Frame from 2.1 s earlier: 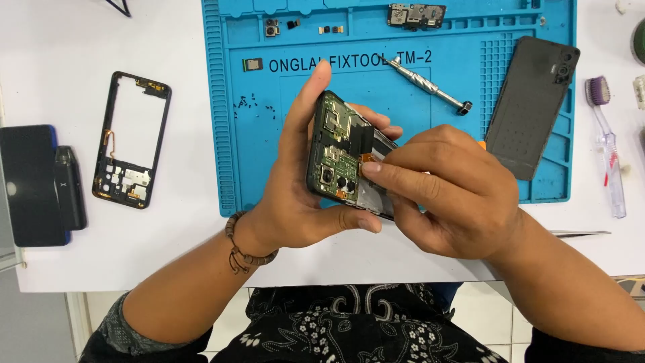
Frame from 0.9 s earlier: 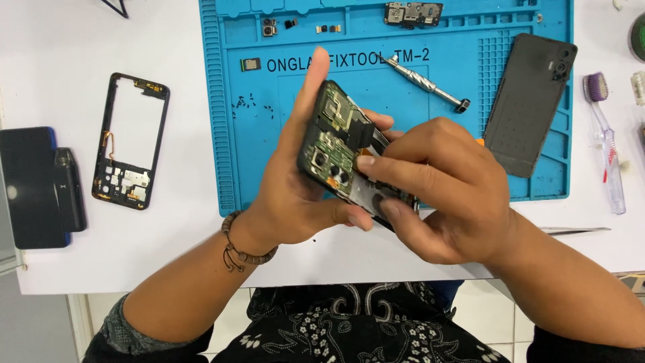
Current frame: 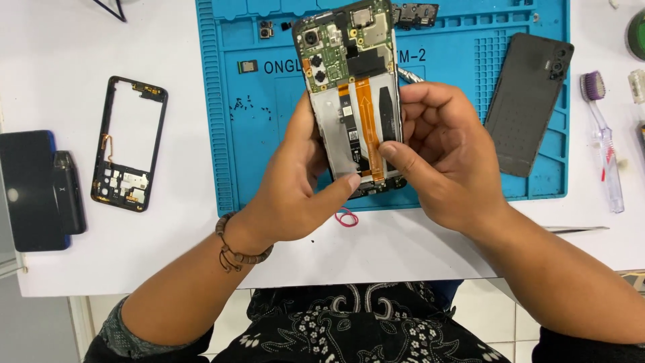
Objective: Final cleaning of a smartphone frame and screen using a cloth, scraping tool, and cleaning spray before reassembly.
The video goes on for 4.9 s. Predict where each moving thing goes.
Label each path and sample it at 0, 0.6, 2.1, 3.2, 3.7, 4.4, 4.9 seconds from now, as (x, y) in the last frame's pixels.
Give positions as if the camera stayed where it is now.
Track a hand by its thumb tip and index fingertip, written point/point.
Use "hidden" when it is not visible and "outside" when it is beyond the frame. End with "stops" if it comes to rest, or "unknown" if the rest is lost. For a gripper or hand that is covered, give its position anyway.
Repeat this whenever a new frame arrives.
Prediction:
opened smartphone with black screen: (352, 101) (355, 99) (351, 110) (341, 120) (340, 120) (300, 103) (328, 115)
metal tweezers: (566, 230) (566, 230) (566, 230) (566, 230) (566, 230) (566, 230) (583, 231)
left hand: (360, 171)/(337, 79) (356, 161)/(340, 89) (339, 147)/(340, 131) (326, 138)/(334, 129) (327, 137)/(335, 131) (297, 124)/(290, 126) (323, 126)/(330, 111)
right hand: (386, 145)/(402, 95) (381, 151)/(404, 104) (356, 176)/(395, 124) (348, 187)/(383, 131) (347, 185)/(382, 132) (579, 146)/(597, 133) (578, 240)/(578, 216)

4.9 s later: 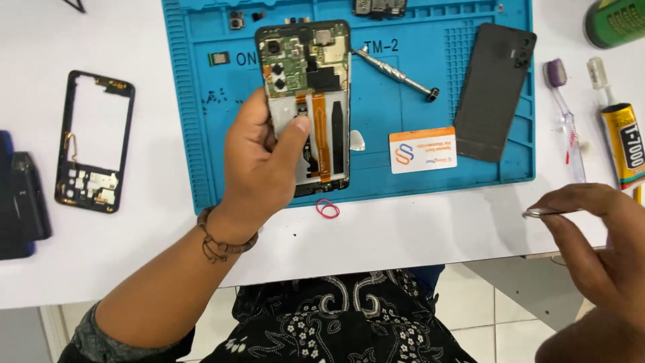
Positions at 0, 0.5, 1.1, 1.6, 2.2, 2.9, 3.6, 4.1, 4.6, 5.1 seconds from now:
opened smartphone with black screen: (307, 106) (313, 102) (337, 109) (336, 110) (340, 115) (341, 116) (344, 117) (342, 115) (345, 129) (347, 129)
metal tweezers: (554, 212) (384, 111) (379, 123) (374, 128) (375, 128) (373, 132) (380, 132) (389, 132) (402, 123) (399, 140)
left hand: (302, 117)/(309, 102) (304, 119)/(286, 139) (319, 132)/(313, 145) (318, 131)/(317, 135) (318, 133)/(307, 146) (320, 132)/(304, 151) (322, 134)/(302, 153) (317, 129)/(293, 156) (329, 134)/(324, 147) (329, 128)/(332, 138)
right hand: (550, 220)/(549, 198) (403, 103)/(391, 100) (395, 122)/(383, 107) (386, 129)/(380, 112) (387, 122)/(383, 113) (388, 127)/(387, 120) (391, 128)/(394, 122) (399, 128)/(404, 123) (381, 140)/(392, 141) (373, 141)/(400, 149)

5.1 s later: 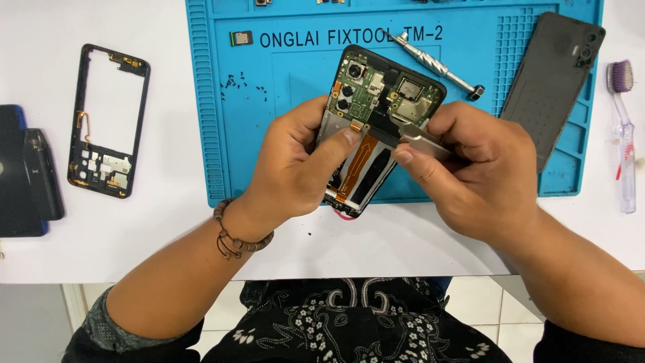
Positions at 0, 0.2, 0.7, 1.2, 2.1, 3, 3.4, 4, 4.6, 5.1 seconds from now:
opened smartphone with black screen: (374, 131) (372, 132) (373, 131) (371, 132) (369, 136) (368, 143) (370, 142) (352, 110) (355, 74) (358, 137)
metal tweezers: (431, 147) (427, 149) (428, 148) (427, 151) (429, 139) (425, 142) (427, 140) outside (566, 17) (566, 17)
left hand: (354, 129)/(356, 140) (353, 129)/(357, 140) (355, 128)/(356, 139) (355, 131)/(366, 129) (349, 127)/(366, 110) (351, 131)/(364, 122) (353, 128)/(370, 113) (346, 130)/(347, 89) (335, 151)/(345, 71) (321, 116)/(323, 63)
right hand: (401, 146)/(431, 157) (398, 150)/(428, 159) (400, 148)/(428, 159) (399, 151)/(427, 162) (403, 143)/(415, 144) (400, 150)/(411, 153) (404, 150)/(416, 153) (589, 10)/(601, 3) (359, 155)/(375, 83) (427, 176)/(379, 161)

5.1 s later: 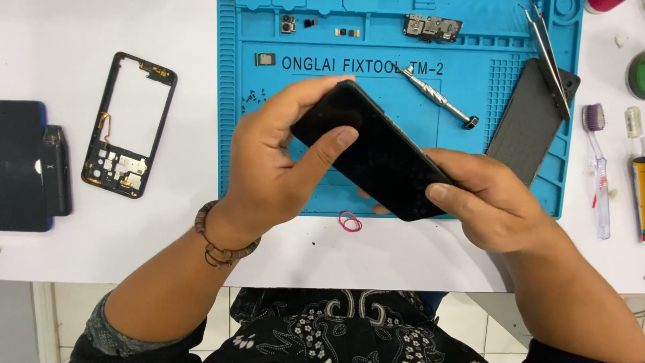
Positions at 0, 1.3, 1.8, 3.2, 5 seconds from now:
opened smartphone with black screen: (373, 151) (365, 160) (368, 129) (353, 165) hidden
left hand: (345, 131)/(348, 86) (324, 131)/(340, 120) (354, 159)/(319, 45) (360, 150)/(377, 107) unknown
right hand: (432, 189)/(387, 175) (431, 169)/(419, 158) (436, 147)/(415, 138) (588, 310)/(585, 311) unknown

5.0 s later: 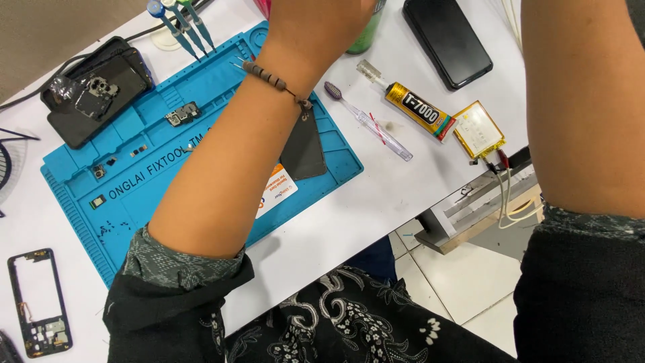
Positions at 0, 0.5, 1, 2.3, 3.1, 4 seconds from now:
opened smartphone with black screen: hidden hidden (198, 229) (147, 243) (165, 263) (184, 271)
small crumpled white cloth: hidden hidden (460, 152) (241, 261) (218, 257) (229, 262)

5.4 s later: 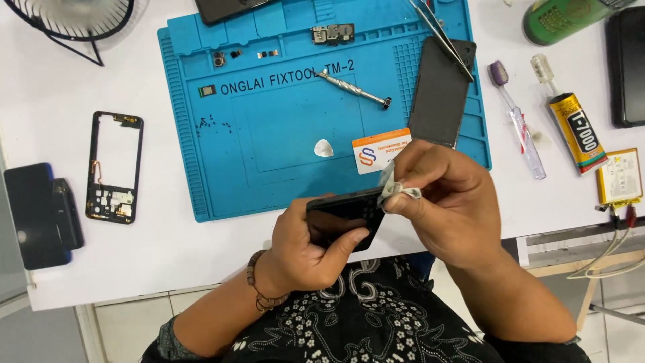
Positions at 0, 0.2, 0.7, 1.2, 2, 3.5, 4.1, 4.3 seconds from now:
opened smartphone with black screen: (346, 218) (350, 221) (347, 220) (346, 224) (347, 226) (369, 231) (259, 153) (253, 160)
small crumpled white cloth: (396, 189) (401, 194) (387, 206) (369, 217) (367, 218) (379, 187) (360, 195) (351, 205)
left hand: (360, 237)/(331, 197) (363, 235)/(363, 226) (354, 241)/(348, 209) (361, 241)/(359, 218) (360, 238)/(350, 228) (367, 247)/(367, 213) (267, 161)/(215, 117) (268, 168)/(213, 121)
right hand: (387, 202)/(408, 194) (393, 210)/(419, 201) (381, 216)/(404, 209) (366, 222)/(392, 224) (364, 224)/(395, 224) (378, 194)/(388, 191) (349, 200)/(366, 195) (340, 214)/(355, 199)

